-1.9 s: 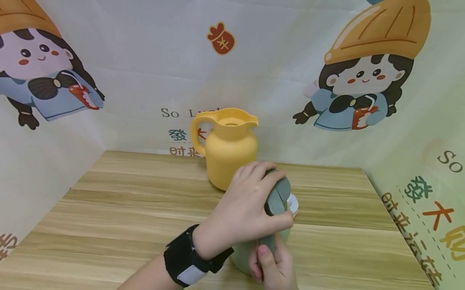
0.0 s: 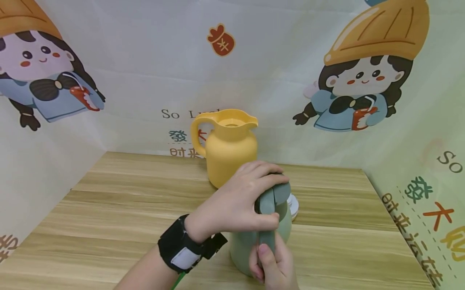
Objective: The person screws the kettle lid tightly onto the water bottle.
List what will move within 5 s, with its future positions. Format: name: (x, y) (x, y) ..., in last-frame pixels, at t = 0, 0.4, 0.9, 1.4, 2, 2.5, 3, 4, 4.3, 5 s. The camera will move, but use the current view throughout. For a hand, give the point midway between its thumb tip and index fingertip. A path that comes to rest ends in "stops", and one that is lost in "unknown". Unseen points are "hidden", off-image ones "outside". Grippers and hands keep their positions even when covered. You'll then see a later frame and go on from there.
left hand: (273, 193) (273, 193) (273, 193) (273, 194) (231, 187) (232, 202) stops

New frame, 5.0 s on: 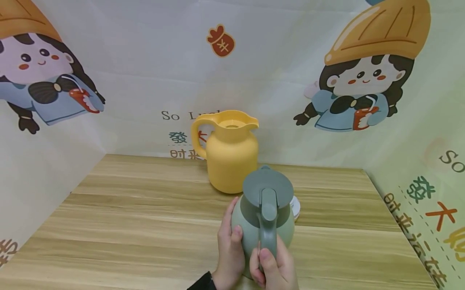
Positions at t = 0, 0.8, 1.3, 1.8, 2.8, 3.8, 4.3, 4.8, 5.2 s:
green thermos kettle: (263, 230) (268, 231) (309, 214) (342, 171) (331, 159) (330, 163) (331, 163) (327, 166) (326, 166)
gray-green kettle lid: (268, 188) (274, 189) (324, 171) (369, 120) (348, 121) (346, 127) stops
left hand: (232, 205) (237, 204) (272, 187) (309, 147) (313, 150) (311, 156) (309, 156) (297, 162) (257, 147)

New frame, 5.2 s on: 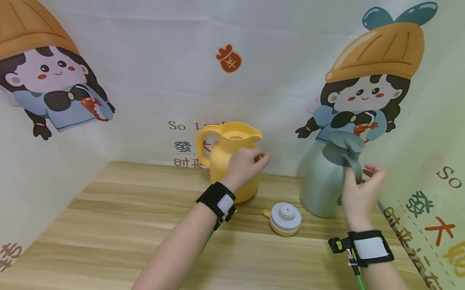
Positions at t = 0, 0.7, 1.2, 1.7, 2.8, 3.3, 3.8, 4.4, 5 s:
yellow thermos kettle: (232, 163) (232, 163) (232, 163) (231, 166) (227, 172) (231, 174) (241, 178) (255, 210) (257, 229)
left hand: (261, 157) (191, 128) (197, 131) (190, 141) (204, 162) (215, 166) (226, 178) (248, 216) (252, 238)
right hand: (342, 166) (265, 164) (243, 166) (235, 168) (234, 170) (241, 172) (253, 176) (269, 203) (272, 221)

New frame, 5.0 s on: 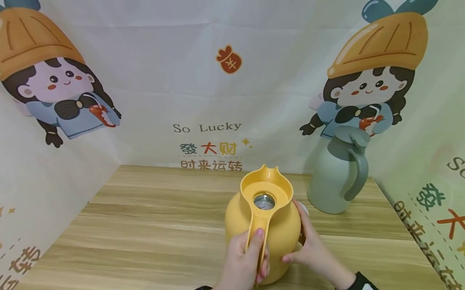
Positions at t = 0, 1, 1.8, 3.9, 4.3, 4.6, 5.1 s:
yellow and white kettle lid: (302, 211) (302, 211) (302, 211) hidden (295, 205) (295, 194) (301, 165)
left hand: (258, 236) (256, 245) stops
right hand: (278, 219) (276, 223) (277, 222) (273, 207) (276, 200) (279, 182) (288, 155)

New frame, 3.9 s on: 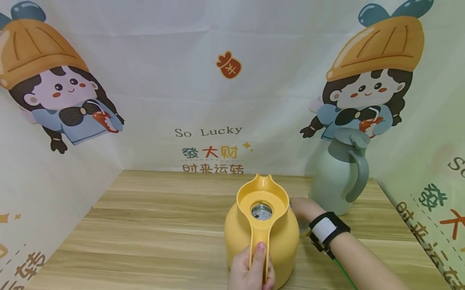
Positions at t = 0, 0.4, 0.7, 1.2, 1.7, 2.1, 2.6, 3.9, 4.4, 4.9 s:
yellow and white kettle lid: hidden (296, 206) (296, 195) (301, 166) (293, 161) (279, 172) (267, 186) (262, 196) stops
right hand: (275, 209) (278, 202) (280, 184) (288, 157) (290, 155) (276, 168) (266, 188) (257, 196) (258, 198) (252, 203)

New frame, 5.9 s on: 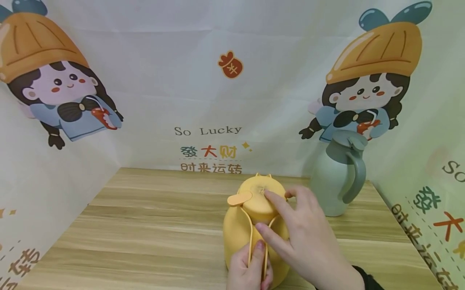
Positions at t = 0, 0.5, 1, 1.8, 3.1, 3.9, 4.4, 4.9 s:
right hand: (253, 203) (249, 193) (242, 201) (236, 192) (242, 192) (238, 189) (239, 185) (242, 180)

